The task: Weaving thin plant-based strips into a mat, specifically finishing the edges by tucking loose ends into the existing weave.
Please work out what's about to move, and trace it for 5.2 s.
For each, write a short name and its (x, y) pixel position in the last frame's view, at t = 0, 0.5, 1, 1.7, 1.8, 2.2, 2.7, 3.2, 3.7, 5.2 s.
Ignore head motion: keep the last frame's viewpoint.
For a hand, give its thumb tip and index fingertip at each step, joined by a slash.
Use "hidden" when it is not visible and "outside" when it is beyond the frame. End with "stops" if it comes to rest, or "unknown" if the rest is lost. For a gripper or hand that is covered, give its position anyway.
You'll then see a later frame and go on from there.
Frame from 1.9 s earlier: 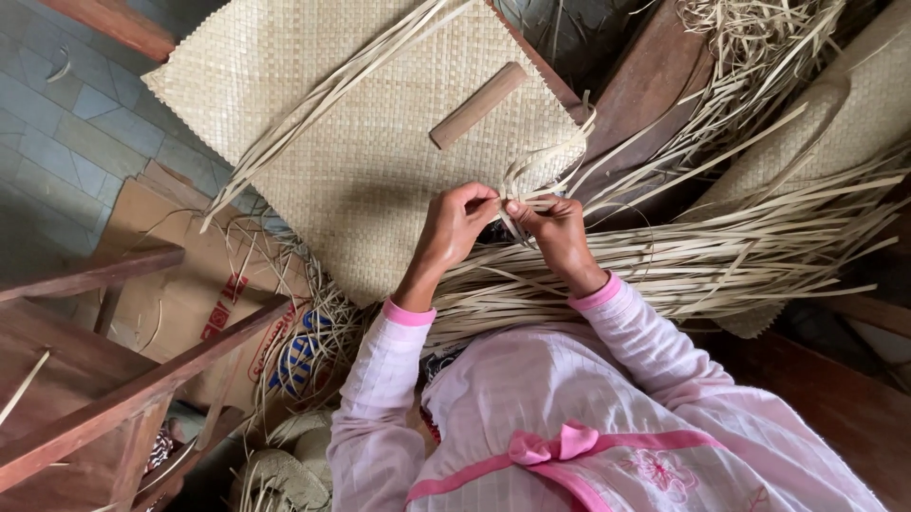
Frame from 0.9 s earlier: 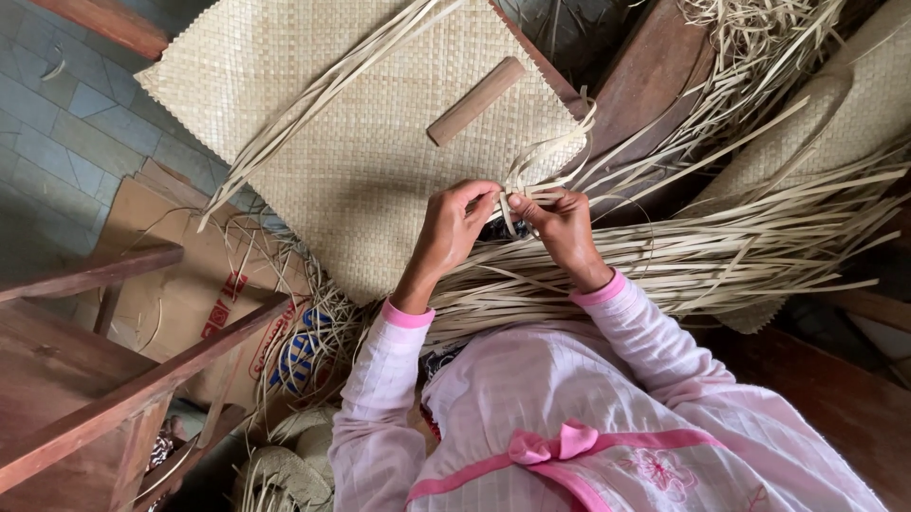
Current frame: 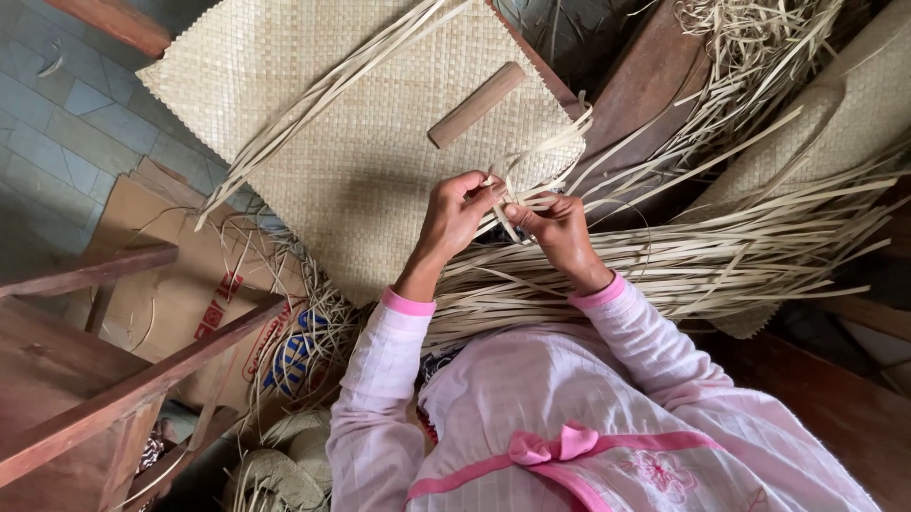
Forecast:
small woven bunch of straw strips: (505, 199) (503, 200) (505, 196) (508, 202) (509, 201) (508, 197) (509, 205) (549, 178) (546, 188) (597, 170)
left hand: (505, 189)/(505, 188) (507, 189)/(500, 189) (494, 177)/(494, 187) (504, 185)/(501, 193) (498, 185)/(498, 196) (507, 186)/(504, 190) (503, 148)/(497, 162) (508, 171)/(511, 159) (501, 214)/(512, 203) (383, 213)/(387, 185)
right hand: (501, 210)/(512, 216) (489, 209)/(499, 214) (496, 220)/(510, 214) (492, 231)/(505, 225) (500, 229)/(512, 224) (504, 204)/(513, 222) (510, 207)/(515, 222) (544, 180)/(547, 197) (542, 191)/(542, 200) (591, 170)/(591, 180)

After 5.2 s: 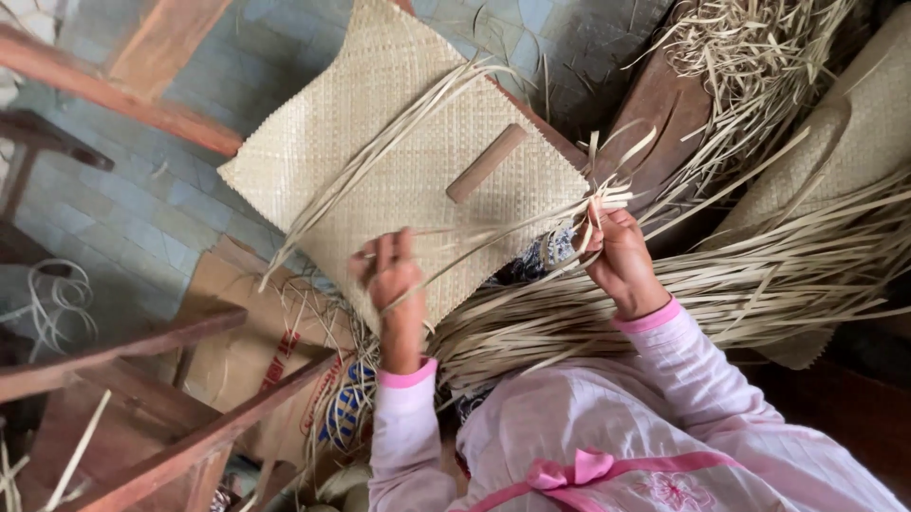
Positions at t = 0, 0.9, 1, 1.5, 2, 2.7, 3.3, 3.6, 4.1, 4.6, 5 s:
small woven bunch of straw strips: (595, 205) (553, 213) (545, 216) (523, 234) (532, 231) (537, 227) (527, 235) stops
left hand: (408, 260)/(410, 235) (511, 245)/(517, 234) (512, 245)/(511, 224) (505, 230)/(507, 225) (510, 265)/(507, 250) (495, 263)/(503, 254) (500, 245)/(506, 240) (490, 251)/(500, 237) (495, 243)/(503, 235) (504, 254)/(503, 259) (499, 245)/(495, 245)
right hand: (590, 205)/(591, 214) (552, 217)/(545, 216) (548, 220)/(538, 219) (523, 241)/(521, 249) (535, 226)/(534, 244) (537, 225)/(535, 238) (530, 232)/(532, 241) (530, 232)/(529, 243) (527, 232)/(529, 250) (530, 229)/(545, 249) (529, 228)/(541, 256)

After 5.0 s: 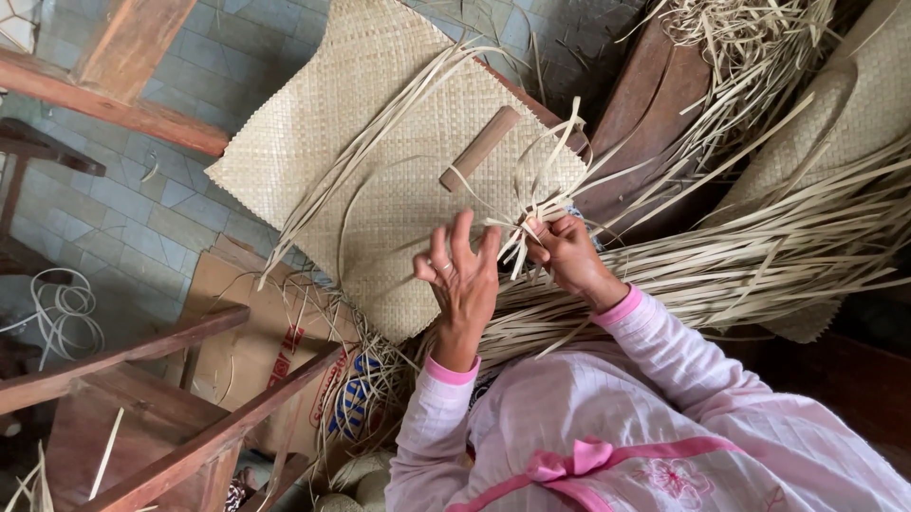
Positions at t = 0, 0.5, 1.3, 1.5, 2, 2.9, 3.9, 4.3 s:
left hand: (496, 235)/(492, 236) (497, 241)/(485, 195) (510, 228)/(493, 194) (506, 227)/(493, 197) (501, 227)/(490, 202) (501, 227)/(487, 215) (516, 240)/(509, 230) (503, 228)/(498, 222)
right hand: (526, 216)/(540, 244) (523, 223)/(536, 243) (523, 225)/(529, 242) (522, 224)/(527, 243) (526, 218)/(528, 243) (529, 215)/(525, 224) (541, 210)/(530, 213) (536, 211)/(526, 213)

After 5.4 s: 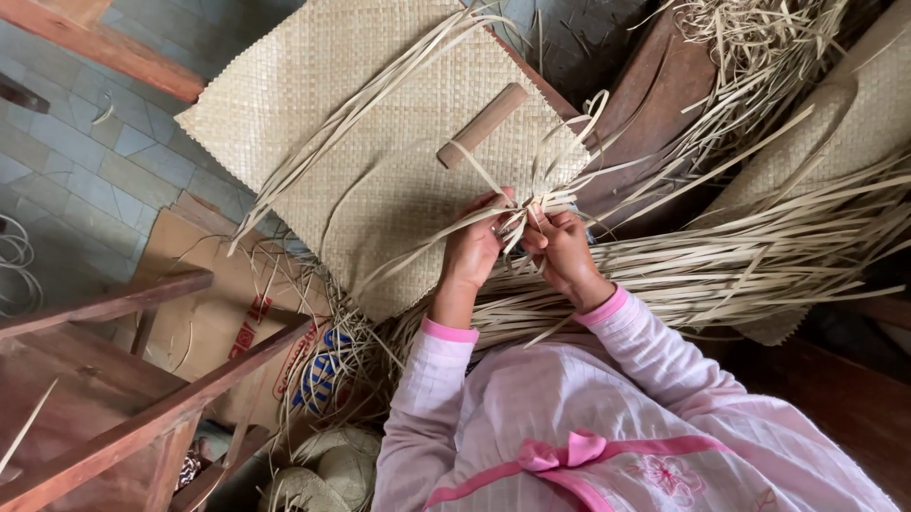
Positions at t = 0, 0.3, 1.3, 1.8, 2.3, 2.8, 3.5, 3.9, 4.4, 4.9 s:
left hand: (504, 201)/(508, 190) (510, 201)/(508, 192) (510, 195)/(508, 190) (517, 221)/(515, 204) (514, 212)/(507, 199) (529, 242)/(524, 231) (551, 250)/(546, 217) (491, 232)/(501, 223) (508, 219)/(506, 210) (503, 221)/(509, 211)

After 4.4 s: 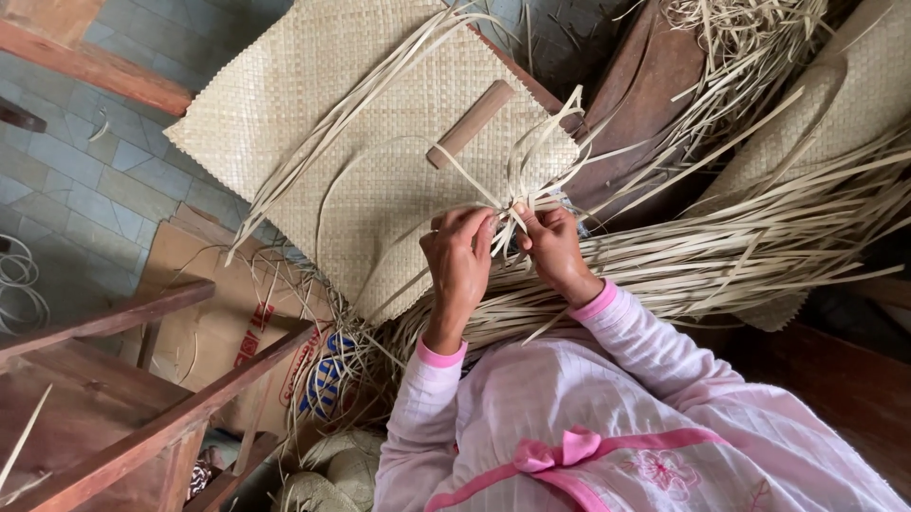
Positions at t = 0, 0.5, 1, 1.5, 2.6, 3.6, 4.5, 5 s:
left hand: (494, 219)/(492, 209) (490, 221)/(496, 210) (498, 212)/(499, 210) (501, 224)/(497, 217) (510, 236)/(498, 209) (496, 215)/(495, 217) (493, 210)/(488, 207) (447, 222)/(467, 209)
right hand: (517, 204)/(513, 210) (515, 201)/(512, 205) (516, 207)/(513, 209) (517, 201)/(513, 215) (518, 200)/(515, 214) (508, 211)/(507, 229) (490, 230)/(501, 239) (501, 234)/(507, 236)

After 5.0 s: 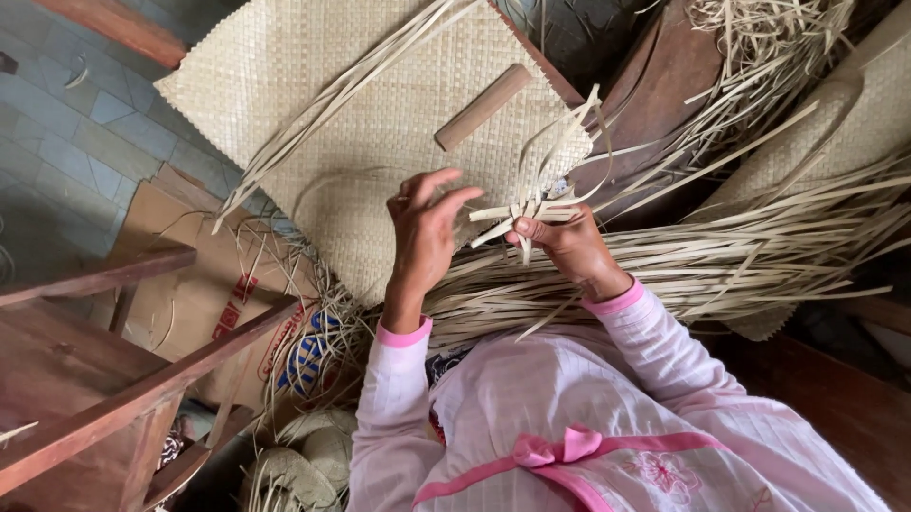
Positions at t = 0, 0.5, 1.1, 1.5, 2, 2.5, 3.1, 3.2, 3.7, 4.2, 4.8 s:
small woven bunch of straw strips: (525, 213) (527, 225) (517, 222) (512, 223) (511, 224) (505, 236) (503, 230) (506, 228) (518, 216) stops
left hand: (456, 206)/(479, 194) (480, 225)/(482, 232) (489, 202)/(484, 194) (487, 230)/(484, 231) (483, 224)/(484, 222) (477, 234)/(481, 237) (471, 250)/(476, 262) (473, 247)/(473, 256) (482, 229)/(473, 231) (504, 231)/(501, 222) (492, 219)/(495, 218)
right hand: (512, 223)/(517, 226) (509, 234)/(516, 243) (505, 234)/(511, 241) (496, 233)/(513, 250) (499, 230)/(512, 248) (503, 253)/(506, 258) (496, 238)/(502, 247) (498, 237)/(504, 248) (508, 222)/(514, 241) (500, 218)/(506, 242) (508, 228)/(509, 247)

